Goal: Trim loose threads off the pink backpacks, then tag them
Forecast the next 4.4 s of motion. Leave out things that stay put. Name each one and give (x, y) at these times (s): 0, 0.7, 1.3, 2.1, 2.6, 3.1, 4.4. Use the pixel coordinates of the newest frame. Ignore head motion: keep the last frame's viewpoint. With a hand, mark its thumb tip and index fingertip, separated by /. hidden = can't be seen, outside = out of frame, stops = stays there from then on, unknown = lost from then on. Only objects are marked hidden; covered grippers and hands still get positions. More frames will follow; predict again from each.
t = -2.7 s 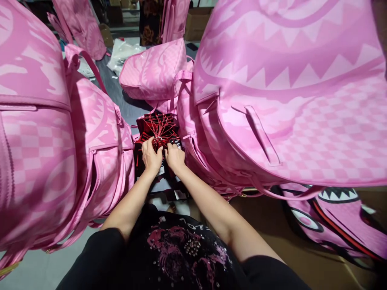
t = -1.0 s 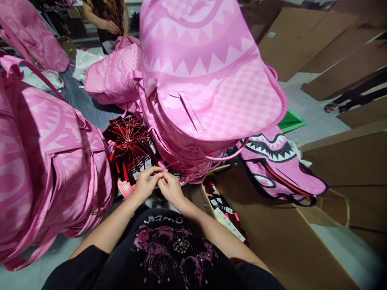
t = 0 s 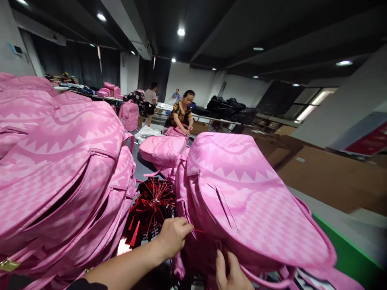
black hang tag with red string: hidden (172, 288) (195, 265) hidden hidden hidden hidden
left hand: (182, 229)/(191, 227) (190, 239)/(200, 238) (201, 264)/(210, 237) (214, 234)/(212, 233) unknown

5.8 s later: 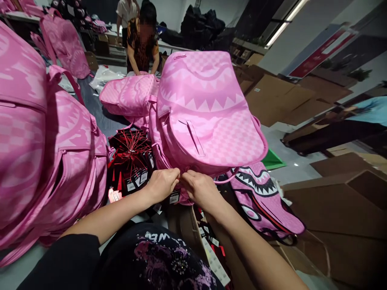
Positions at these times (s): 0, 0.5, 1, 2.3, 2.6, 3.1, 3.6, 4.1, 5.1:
black hang tag with red string: hidden hidden hidden (174, 182) (176, 183) (174, 184) (174, 179) (173, 174) (178, 184)
left hand: (175, 179)/(175, 180) (176, 181)/(177, 182) (178, 180)/(180, 183) (184, 180)/(182, 182) (183, 180)/(181, 182) (183, 182)/(183, 182) (180, 181)/(180, 179) (168, 181)/(166, 173) (163, 209)/(159, 198)
right hand: (184, 181)/(182, 182) (182, 180)/(182, 183) (182, 177)/(181, 173) (188, 174)/(188, 174) (188, 176)/(188, 175) (187, 178)/(189, 177) (183, 179)/(187, 177) (182, 181)/(182, 178) (181, 186)/(179, 185)

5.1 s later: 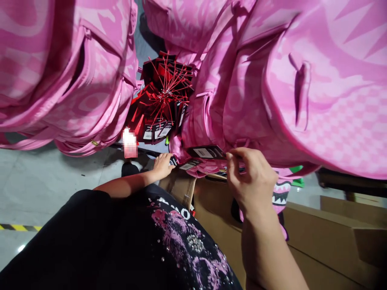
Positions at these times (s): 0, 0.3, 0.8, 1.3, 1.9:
black hang tag with red string: hidden hidden hidden (140, 152) (94, 152)
left hand: (174, 168)/(174, 157) (162, 143)/(163, 140) (167, 103)/(164, 82) (167, 83)/(168, 73) (89, 157)/(94, 157)
right hand: (230, 156)/(227, 153) (213, 161)/(211, 156) (162, 116)/(163, 112) (160, 127)/(162, 135) (90, 169)/(99, 172)

